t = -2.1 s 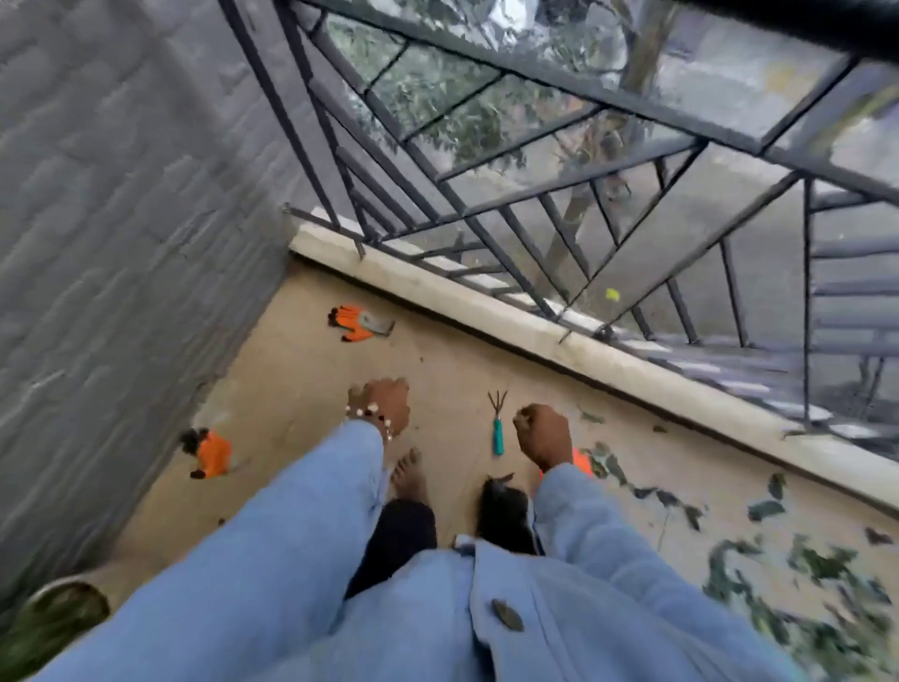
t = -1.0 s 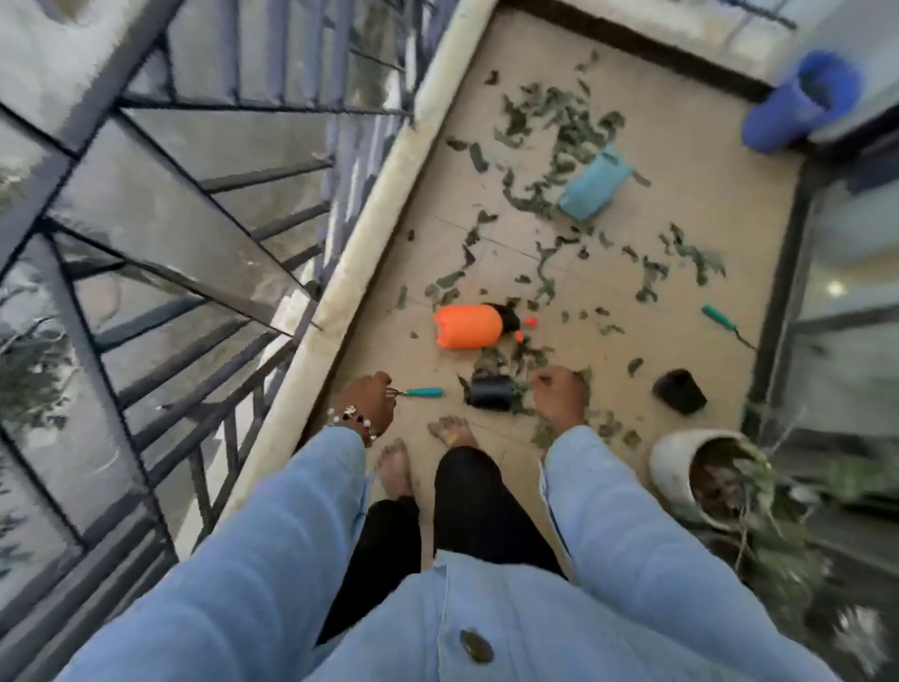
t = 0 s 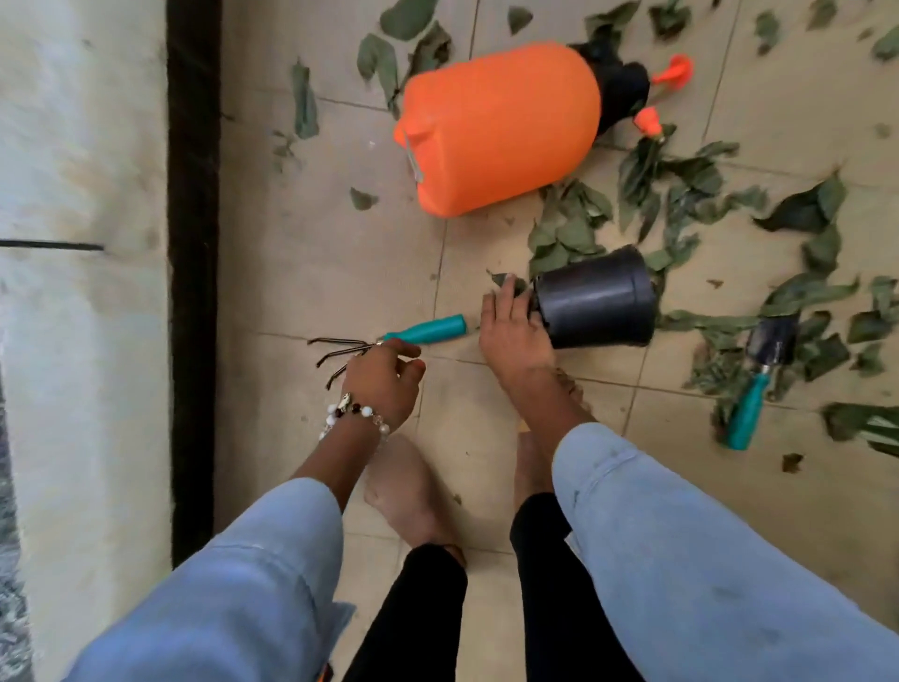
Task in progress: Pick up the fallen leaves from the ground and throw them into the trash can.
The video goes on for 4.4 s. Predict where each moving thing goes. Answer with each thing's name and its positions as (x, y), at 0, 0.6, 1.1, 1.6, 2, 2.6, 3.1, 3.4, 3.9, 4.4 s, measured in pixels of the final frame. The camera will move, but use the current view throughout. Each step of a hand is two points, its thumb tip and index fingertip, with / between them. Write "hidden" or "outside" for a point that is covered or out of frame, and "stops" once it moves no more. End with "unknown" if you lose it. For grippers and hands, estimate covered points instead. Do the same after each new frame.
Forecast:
small black plastic pot: (594, 298) (594, 298) (594, 298) (594, 298) (594, 298) (594, 298) (594, 298) (594, 298) (572, 359) (614, 361)
bunch of green leaves: (565, 232) (565, 232) (565, 232) (590, 210) (573, 247) (515, 263) (621, 255) (647, 310) (597, 279) (613, 273)
left hand: (417, 359)/(417, 352) (468, 263)/(519, 280) (472, 253)/(509, 268) (477, 243)/(505, 271) (535, 197)/(555, 235) (488, 210)/(519, 249) (589, 180)/(617, 237) (623, 235)/(632, 271) (601, 233)/(599, 256) (598, 239)/(607, 254)
right hand: (504, 321)/(499, 285) (485, 303)/(482, 286) (605, 264)/(591, 263) (546, 242)/(536, 242) (539, 270)/(533, 253) (613, 218)/(593, 213) (599, 266)/(574, 248) (706, 282)/(714, 232) (627, 354)/(644, 293) (642, 282)/(640, 242)

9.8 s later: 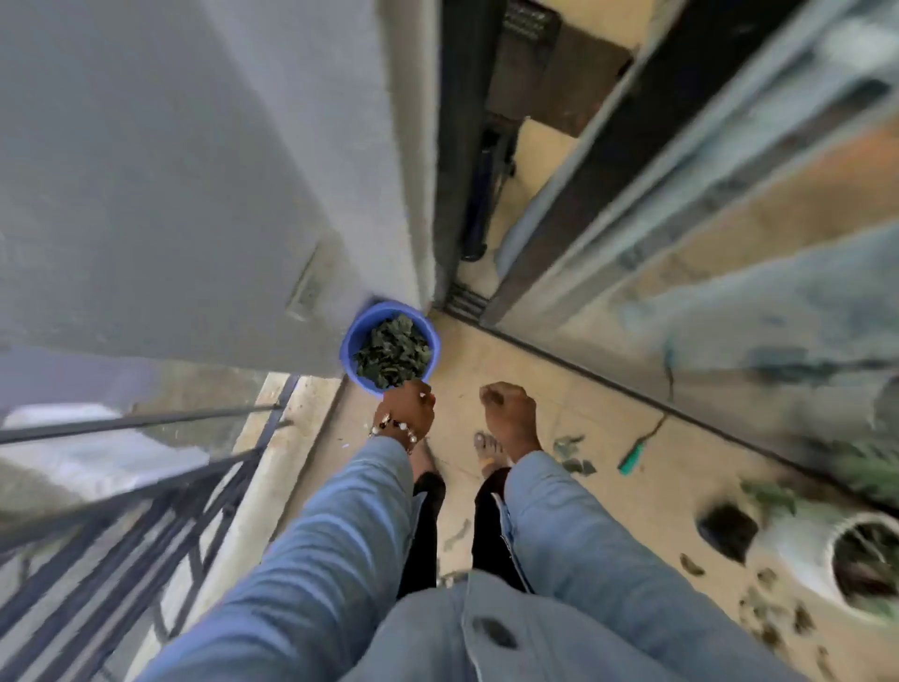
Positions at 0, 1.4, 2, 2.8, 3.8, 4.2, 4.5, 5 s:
bunch of green leaves: (770, 616) (770, 616) (770, 616) (770, 616) (759, 657) (755, 627) (751, 612) (747, 597)
left hand: (426, 402)/(427, 398) outside outside outside outside (797, 657)/(802, 666) (794, 635)/(798, 646) (790, 614)/(796, 627)
right hand: (485, 393)/(480, 398) outside outside outside outside outside outside (817, 647)/(814, 646)

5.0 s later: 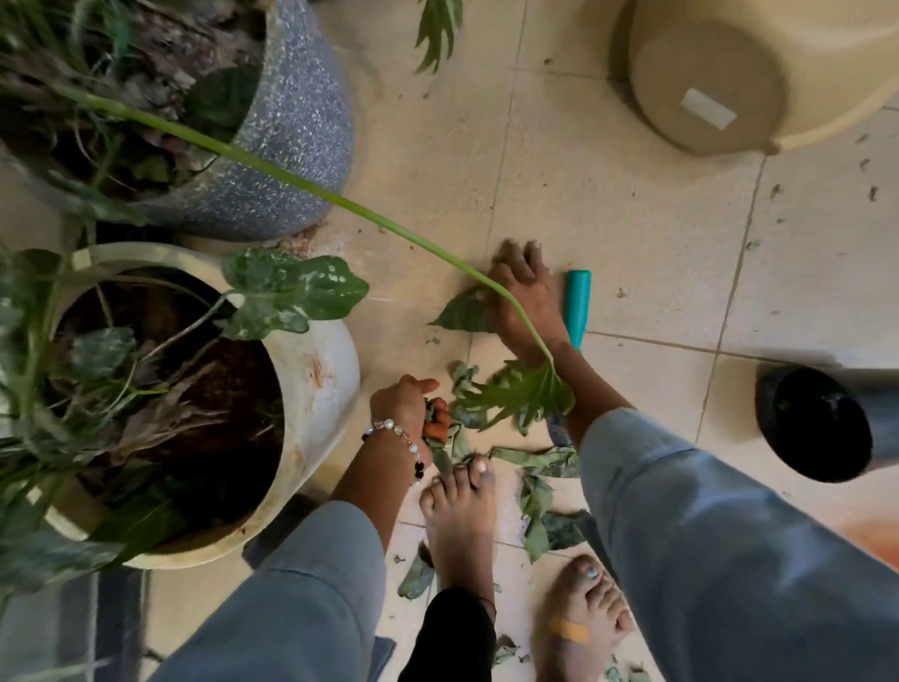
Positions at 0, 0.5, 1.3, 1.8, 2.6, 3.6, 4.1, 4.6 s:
bunch of green leaves: (435, 422) (433, 449) (401, 495) (380, 526) (431, 484) (401, 505) (398, 481) (438, 469)
left hand: (416, 393)/(436, 389) (390, 399)/(435, 434) unknown
right hand: (480, 290)/(489, 271) (452, 372)/(446, 363) unknown

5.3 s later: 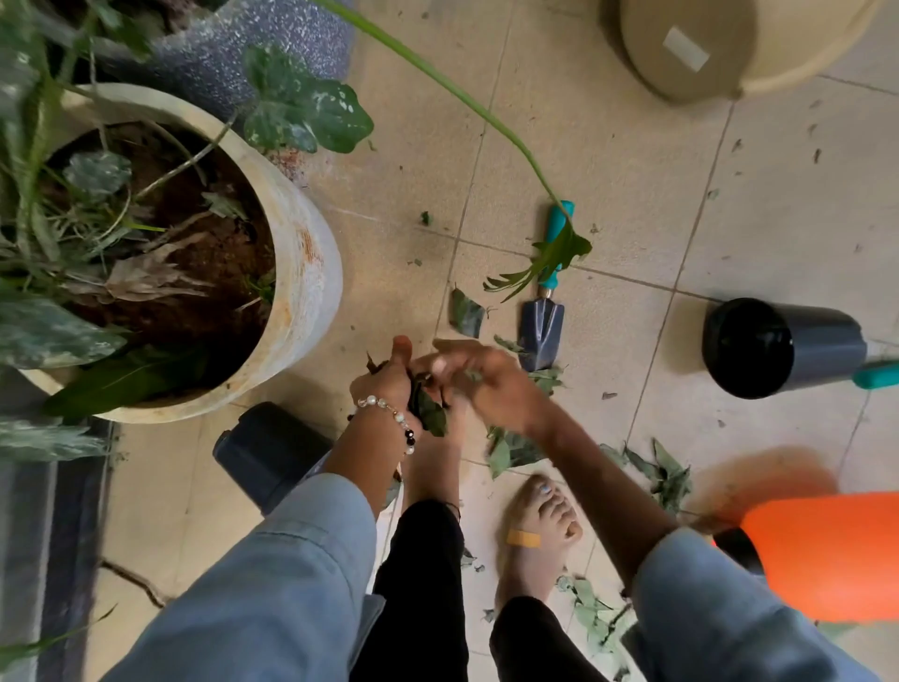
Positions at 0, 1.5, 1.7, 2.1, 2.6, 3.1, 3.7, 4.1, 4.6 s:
bunch of green leaves: (426, 404) (440, 511) (418, 525) (378, 536) (414, 507) (440, 524) hidden hidden hidden
left hand: (405, 335)/(418, 360) (392, 415)/(425, 443) (384, 429)/(402, 474) (359, 443)/(367, 487) (405, 418)/(412, 462) (376, 435)/(407, 490) unknown
right hand: (443, 351)/(428, 350) (431, 496)/(410, 489) (470, 404)/(463, 384) (478, 402)/(463, 405) (519, 434)/(516, 420) (520, 454)/(507, 435) unknown

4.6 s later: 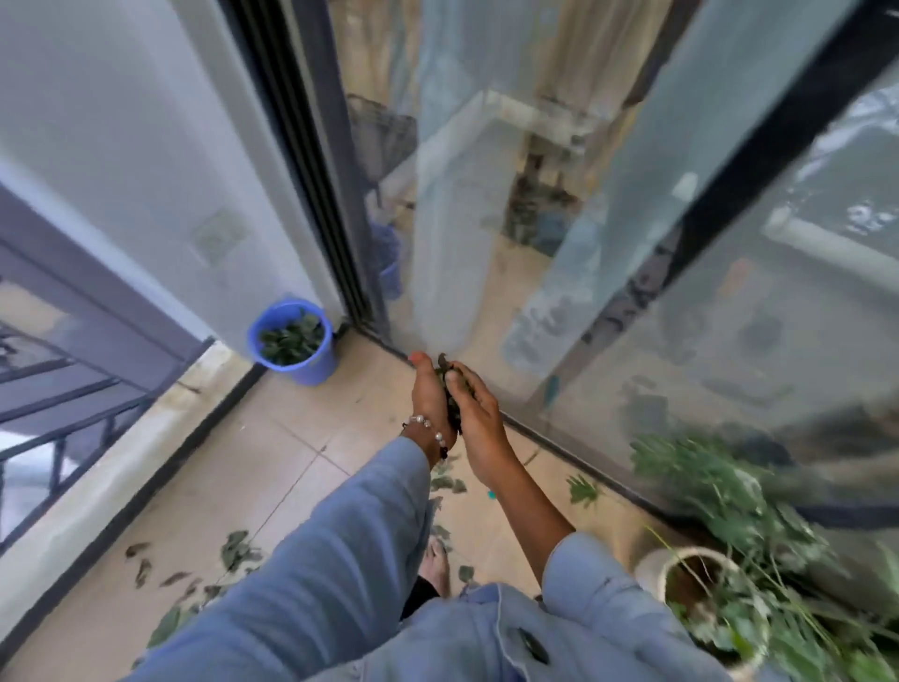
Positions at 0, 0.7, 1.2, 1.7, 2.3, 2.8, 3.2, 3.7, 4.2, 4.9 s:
bunch of green leaves: (449, 394) (263, 302) (264, 292) (281, 329) (276, 329) (276, 329) hidden hidden hidden hidden
left hand: (411, 347)/(454, 372) (208, 298)/(270, 284) (221, 290)/(245, 288) (244, 342)/(259, 339) (213, 318)/(225, 322) (184, 419)/(191, 423) (246, 601)/(253, 601) outside outside outside
right hand: (436, 377)/(433, 364) (250, 308)/(250, 306) (250, 290)/(254, 291) (273, 314)/(291, 313) (247, 302)/(243, 308) (184, 373)/(197, 378) (170, 558)/(179, 541) outside outside outside

